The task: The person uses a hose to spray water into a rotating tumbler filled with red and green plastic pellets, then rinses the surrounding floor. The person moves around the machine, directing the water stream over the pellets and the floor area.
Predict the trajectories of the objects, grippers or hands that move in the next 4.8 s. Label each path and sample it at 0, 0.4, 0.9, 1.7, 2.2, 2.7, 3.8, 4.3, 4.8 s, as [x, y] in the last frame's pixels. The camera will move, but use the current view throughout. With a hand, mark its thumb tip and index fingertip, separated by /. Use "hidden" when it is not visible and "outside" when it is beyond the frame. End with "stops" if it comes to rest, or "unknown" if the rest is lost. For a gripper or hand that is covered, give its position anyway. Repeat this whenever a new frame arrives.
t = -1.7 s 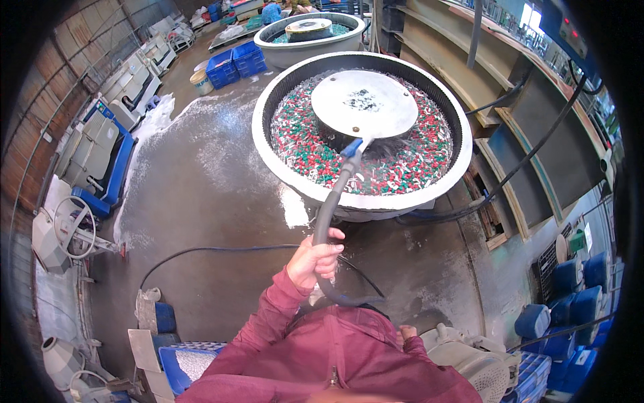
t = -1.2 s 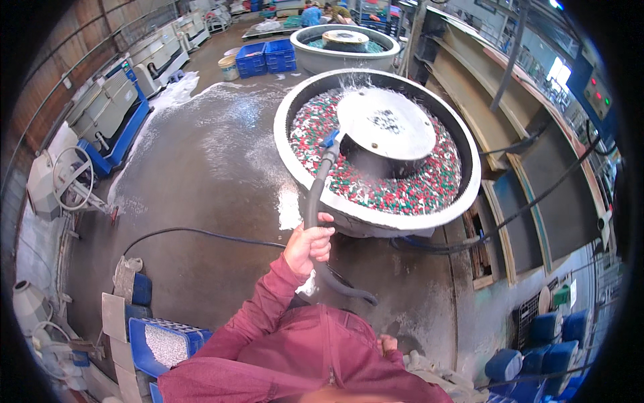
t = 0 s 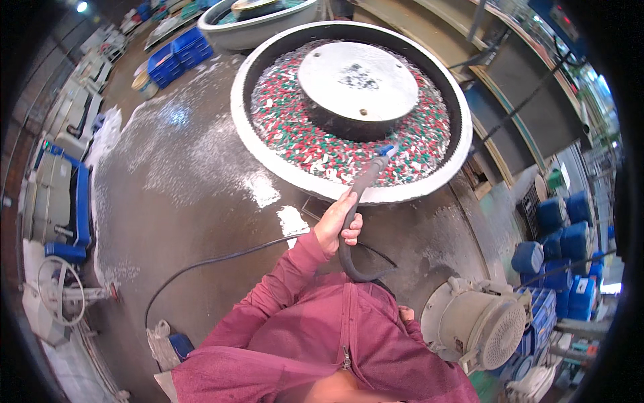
grey water hose with blue valve nozzle: [357, 191] [388, 203] [373, 227] [332, 252] [357, 237] [353, 244] [308, 260] [396, 253] [420, 261]
left hand: [355, 196]/[358, 187] [386, 211]/[388, 199] [391, 250]/[371, 224] [361, 270]/[326, 240] [379, 270]/[353, 227] [372, 272]/[351, 236] [331, 268]/[318, 262] [412, 279]/[392, 247] [435, 290]/[415, 250]
right hand: [399, 308]/[396, 305] [401, 313]/[398, 307] [421, 293]/[418, 291] [427, 292]/[423, 290] [410, 292]/[407, 288] [406, 323]/[404, 322] [424, 296]/[422, 294] [412, 301]/[408, 299] [418, 298]/[415, 295]

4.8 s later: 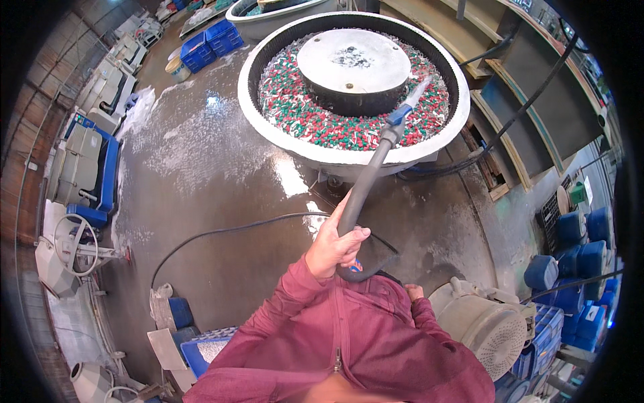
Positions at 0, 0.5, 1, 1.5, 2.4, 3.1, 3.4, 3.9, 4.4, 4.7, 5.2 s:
grey water hose with blue valve nozzle: [355, 201] [346, 210] [286, 199] [264, 200] [246, 192] [327, 199] [431, 186] [485, 149] [507, 107] [506, 95] [502, 79]
left hand: [368, 235]/[355, 192] [365, 229]/[347, 196] [307, 213]/[285, 188] [276, 216]/[260, 186] [195, 210]/[204, 189] [336, 230]/[346, 210] [446, 209]/[444, 192] [503, 168]/[493, 154] [524, 124]/[517, 117] [522, 108]/[515, 103] [514, 87]/[508, 85]
right hand: [407, 287]/[405, 284] [415, 273]/[413, 272] [426, 259]/[423, 258] [400, 225]/[395, 220] [321, 274]/[317, 264] [379, 302]/[384, 294] [404, 347]/[405, 342] [431, 337]/[433, 330] [502, 282]/[501, 279] [507, 249]/[505, 246] [524, 185]/[522, 183]

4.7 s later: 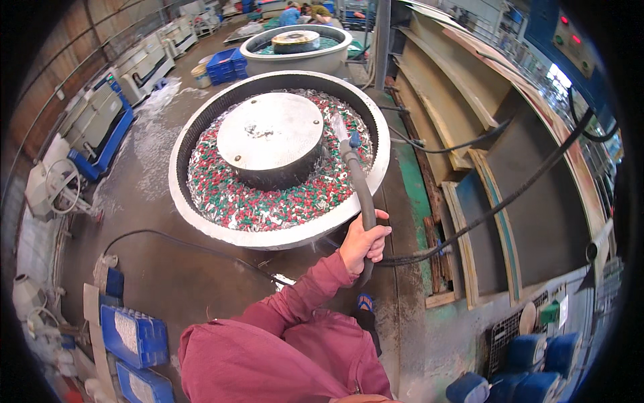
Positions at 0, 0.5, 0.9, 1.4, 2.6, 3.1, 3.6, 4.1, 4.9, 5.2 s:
grey water hose with blue valve nozzle: [366, 205] [377, 180] [317, 225] [317, 260] [201, 302] [209, 296] [287, 272] [238, 254] [191, 275] [157, 275]
left hand: [389, 229]/[385, 219] [403, 193]/[396, 188] [343, 227]/[332, 222] [340, 266]/[315, 255] [217, 317]/[203, 294] [227, 314]/[211, 292] [295, 297]/[284, 266] [259, 273]/[242, 255] [184, 294]/[180, 273] [146, 293]/[149, 272]
right hand: [390, 370]/[391, 365] [451, 308]/[450, 304] [432, 307]/[428, 308] [432, 285]/[430, 285] [364, 294]/[359, 292] [294, 262]/[285, 246] [311, 233]/[302, 214] [342, 226]/[339, 206] [197, 215]/[186, 204] [161, 215]/[152, 208]

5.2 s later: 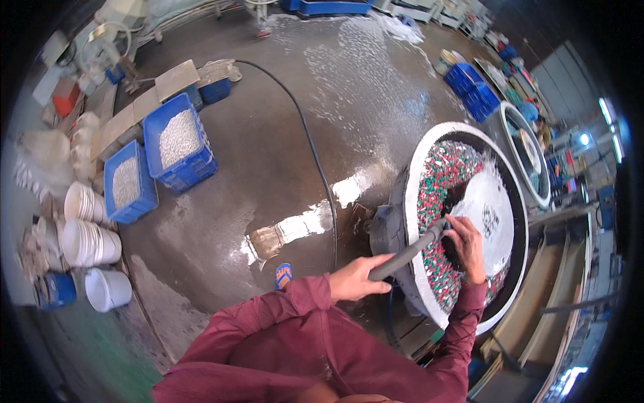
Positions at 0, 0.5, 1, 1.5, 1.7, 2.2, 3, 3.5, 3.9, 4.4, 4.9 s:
grey water hose with blue valve nozzle: [392, 265] [303, 183] [291, 131] [303, 130] [302, 116] [302, 78] [369, 53] [399, 53] [392, 38] [363, 24] [380, 18]
left hand: [390, 290]/[394, 258] [302, 190]/[301, 174] [301, 118]/[296, 121] [315, 110]/[315, 111] [305, 98]/[304, 98] [308, 68]/[302, 66] [378, 59]/[375, 61] [413, 56]/[410, 61] [393, 32]/[390, 32] [361, 15]/[360, 15] [384, 11]/[382, 10]
right hand: [448, 232]/[450, 216] [355, 167]/[360, 154] [307, 187]/[309, 182] [315, 163]/[319, 166] [316, 140]/[321, 146] [314, 95]/[319, 102] [371, 60]/[368, 68] [395, 58]/[392, 65] [393, 49]/[393, 53] [377, 37]/[377, 43] [394, 36]/[395, 39]

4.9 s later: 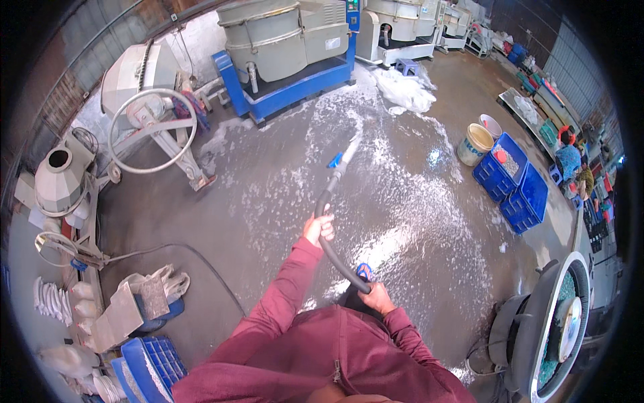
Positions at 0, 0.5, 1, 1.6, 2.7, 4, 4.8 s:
grey water hose with blue valve nozzle: [325, 242] [376, 158] [387, 121] [392, 94] [403, 148] [279, 151] [343, 132]
left hand: [331, 217]/[329, 206] [392, 161]/[385, 157] [401, 122]/[394, 119] [402, 93]/[397, 91] [400, 129]/[398, 129] [289, 154]/[285, 156] [371, 136]/[367, 136]
right hand: [361, 293]/[363, 294] [407, 233]/[409, 235] [416, 191]/[417, 195] [409, 153]/[414, 159] [430, 181]/[432, 184] [334, 190]/[339, 194] [307, 158]/[305, 169]

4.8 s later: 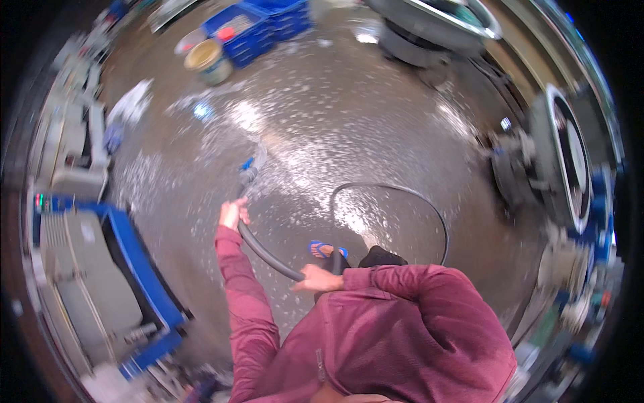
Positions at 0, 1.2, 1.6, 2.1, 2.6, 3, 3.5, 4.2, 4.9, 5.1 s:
grey water hose with blue valve nozzle: [248, 236] [525, 194] [541, 183] [576, 201] [582, 193] [581, 199] [580, 202] [576, 203] [578, 214] [578, 217]
left hand: [249, 195]/[247, 201] [525, 212]/[525, 199] [551, 206]/[547, 189] [561, 223]/[568, 202] [583, 205]/[586, 192] [581, 214]/[581, 201] [582, 217]/[582, 204] [583, 217]/[585, 203] [584, 222]/[586, 211] [583, 224]/[585, 213]
right hand: [296, 284]/[308, 284] [536, 197]/[546, 185] [552, 155]/[552, 157] [594, 179]/[594, 179] [592, 175]/[589, 172] [587, 178]/[583, 182] [585, 175]/[581, 179] [578, 171]/[574, 167] [583, 201]/[578, 196] [584, 204]/[580, 199]

